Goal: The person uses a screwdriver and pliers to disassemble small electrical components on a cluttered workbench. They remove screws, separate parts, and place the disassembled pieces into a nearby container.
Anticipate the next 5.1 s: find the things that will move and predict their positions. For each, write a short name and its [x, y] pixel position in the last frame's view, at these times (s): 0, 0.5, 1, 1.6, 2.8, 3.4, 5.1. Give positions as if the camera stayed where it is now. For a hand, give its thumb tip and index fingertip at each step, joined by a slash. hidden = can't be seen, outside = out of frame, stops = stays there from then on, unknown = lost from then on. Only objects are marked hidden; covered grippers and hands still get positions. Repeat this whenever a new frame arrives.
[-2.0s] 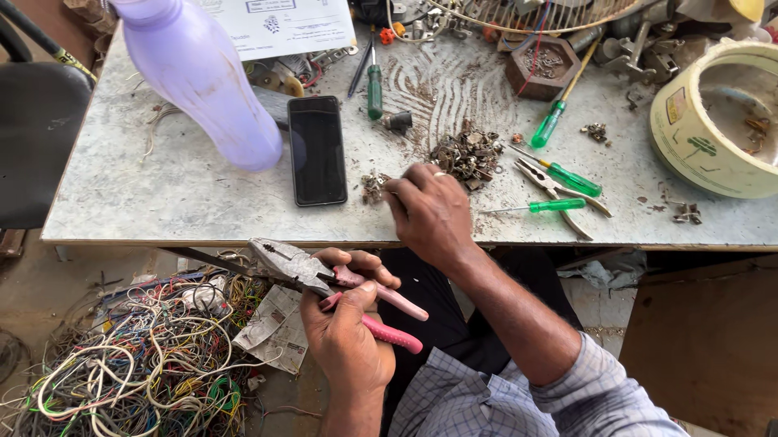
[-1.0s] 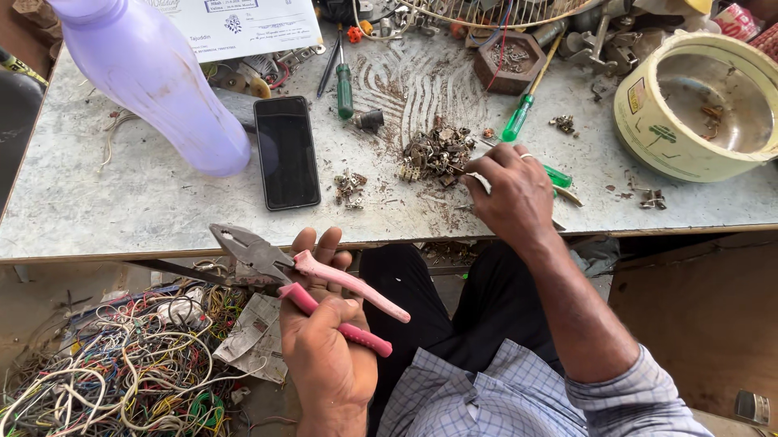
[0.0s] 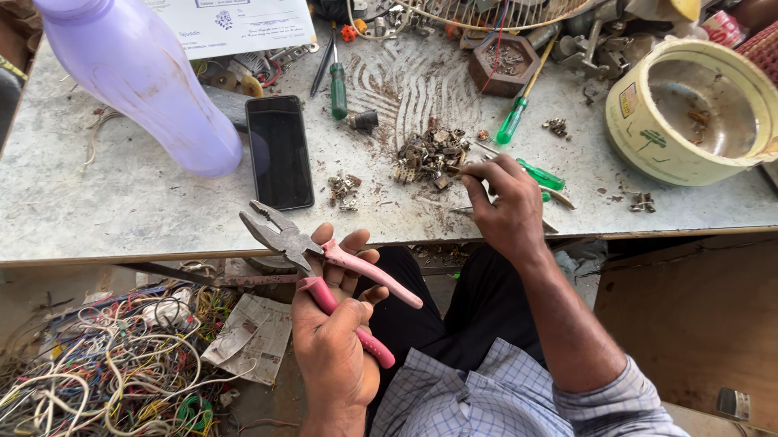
pink-handled combination pliers: [317, 263] [353, 262] [340, 265] [246, 275] [279, 267] [283, 265] hidden
small dark metal terminal: [456, 172] [468, 204] [452, 221] [352, 187] hidden hidden hidden
small metal contact clip: hidden hidden hidden hidden [436, 164] [476, 157] [629, 229]
left hand: [365, 310]/[327, 232] [384, 314]/[363, 230] [374, 317]/[349, 231] [306, 308]/[250, 236] [333, 307]/[285, 230] [337, 306]/[290, 227] unknown
right hand: [462, 179]/[463, 172] [481, 208]/[477, 200] [457, 227]/[462, 230] [362, 194]/[362, 190] [441, 172]/[446, 158] [478, 164]/[478, 146] [633, 234]/[645, 222]

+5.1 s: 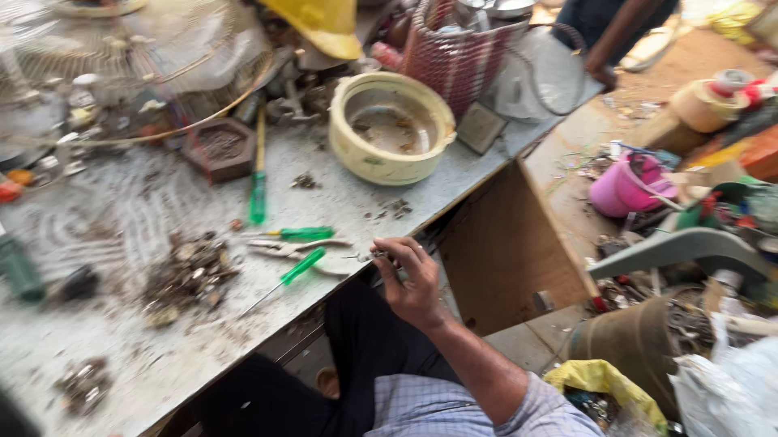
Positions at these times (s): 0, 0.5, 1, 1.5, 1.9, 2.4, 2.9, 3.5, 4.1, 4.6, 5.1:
small metal contact clip: [376, 252] [377, 238] [399, 235] [386, 223] [374, 225] stops
small brass screw terminal: hidden hidden hidden hidden hidden hidden hidden [181, 305] [193, 345] [199, 358] [190, 373]
right hand: [371, 262]/[370, 251] [383, 247]/[383, 239] [390, 241]/[394, 230] [391, 228]/[393, 217] [391, 232]/[395, 215] [338, 255]/[339, 244] [217, 300]/[220, 288] [187, 307]/[182, 299] [197, 348]/[198, 338] [202, 357]/[208, 350] [194, 375]/[206, 368]

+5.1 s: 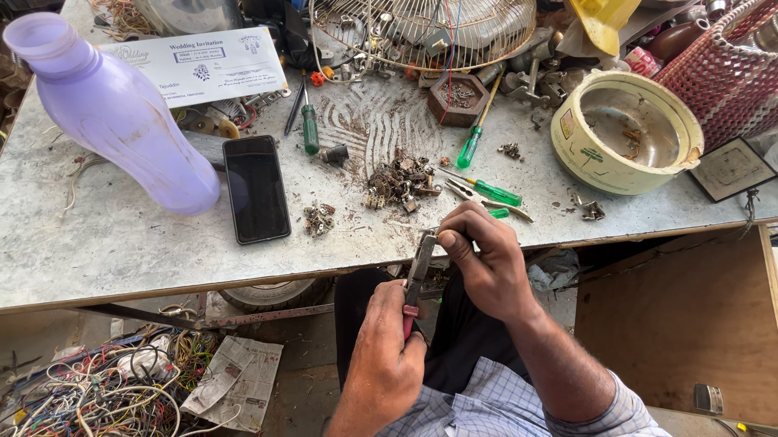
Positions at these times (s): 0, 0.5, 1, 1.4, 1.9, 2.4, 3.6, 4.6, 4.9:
pink-handled combination pliers: [411, 303] [400, 307] [394, 310] [387, 315] [386, 317] [394, 320] [396, 329] [395, 312] [404, 309]
slim green screwdriver with silver shaft: [494, 214] [494, 214] [494, 214] [494, 214] [494, 214] [494, 214] [471, 224] [452, 294] [456, 289]
small brass screw terminal: [433, 235] [422, 244] [415, 250] [411, 253] [398, 262] [386, 264] [395, 277] [400, 273] [411, 266]
left hand: [414, 332]/[416, 291] [406, 338]/[417, 307] [405, 326]/[414, 307] [405, 308]/[389, 302] [420, 305]/[401, 305] [433, 327]/[429, 322] [396, 322]/[407, 321] [427, 319]/[415, 318] [434, 315]/[422, 320]
right hand: [438, 238]/[441, 240] [424, 246]/[432, 240] [416, 252]/[426, 250] [414, 262]/[419, 258] [400, 272]/[410, 267] [411, 267]/[402, 261] [483, 230]/[480, 215] [455, 303]/[457, 287] [456, 296]/[460, 282]

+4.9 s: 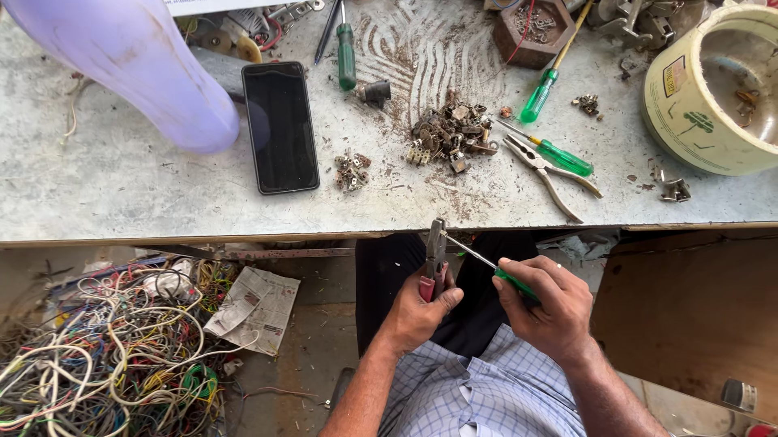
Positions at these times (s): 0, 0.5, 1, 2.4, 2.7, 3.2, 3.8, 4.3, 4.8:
slim green screwdriver with silver shaft: [497, 269] [495, 263] [495, 256] [495, 253] [497, 250] [487, 251] stops
right hand: [495, 275]/[503, 262] [499, 268]/[507, 256] [501, 260]/[506, 246] [503, 255]/[508, 242] [502, 253]/[506, 233] [493, 255]/[492, 239] [498, 256]/[491, 240] [495, 247]/[503, 233] [491, 246]/[502, 233]

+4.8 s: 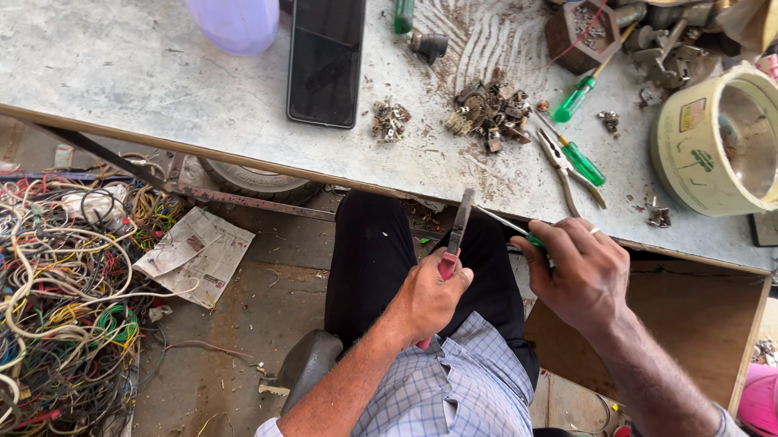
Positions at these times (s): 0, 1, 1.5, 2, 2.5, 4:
pink-handled combination pliers: [450, 257] [450, 256] [449, 256] [449, 256] [445, 251] [450, 225]
slim green screwdriver with silver shaft: [526, 235] [534, 227] [536, 226] [538, 227] [554, 222] [552, 189]
small brass screw terminal: [472, 204] [470, 203] [470, 203] [469, 203] [463, 197] [474, 168]
left hand: [467, 272]/[455, 287] [469, 271]/[456, 287] [471, 272]/[460, 284] [471, 271]/[460, 282] [466, 265]/[455, 279] [472, 238]/[457, 251]
right hand: [516, 239]/[533, 228] [526, 231]/[535, 224] [548, 229]/[536, 220] [533, 231]/[536, 219] [538, 227]/[531, 213] [555, 196]/[557, 176]

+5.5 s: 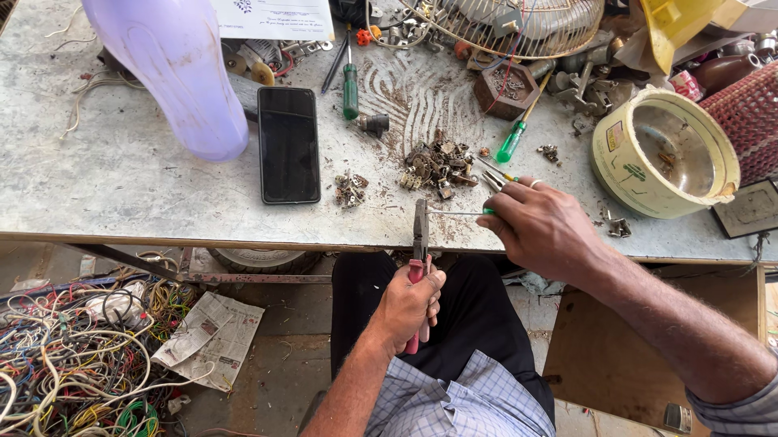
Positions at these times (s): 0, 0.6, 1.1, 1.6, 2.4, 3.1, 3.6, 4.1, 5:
slim green screwdriver with silver shaft: [485, 212] [482, 213] [486, 213] [483, 207] [518, 209] stops
tiny metal screw: hidden hidden hidden hidden hidden [458, 226] [460, 207] [466, 216] [560, 151]
right hand: [483, 224]/[494, 213] [494, 220]/[492, 210] [489, 222]/[486, 209] [485, 218]/[487, 206] [448, 225]/[447, 215] [463, 231]/[463, 223] [474, 215]/[464, 205] [487, 225]/[468, 218] [567, 161]/[564, 151]

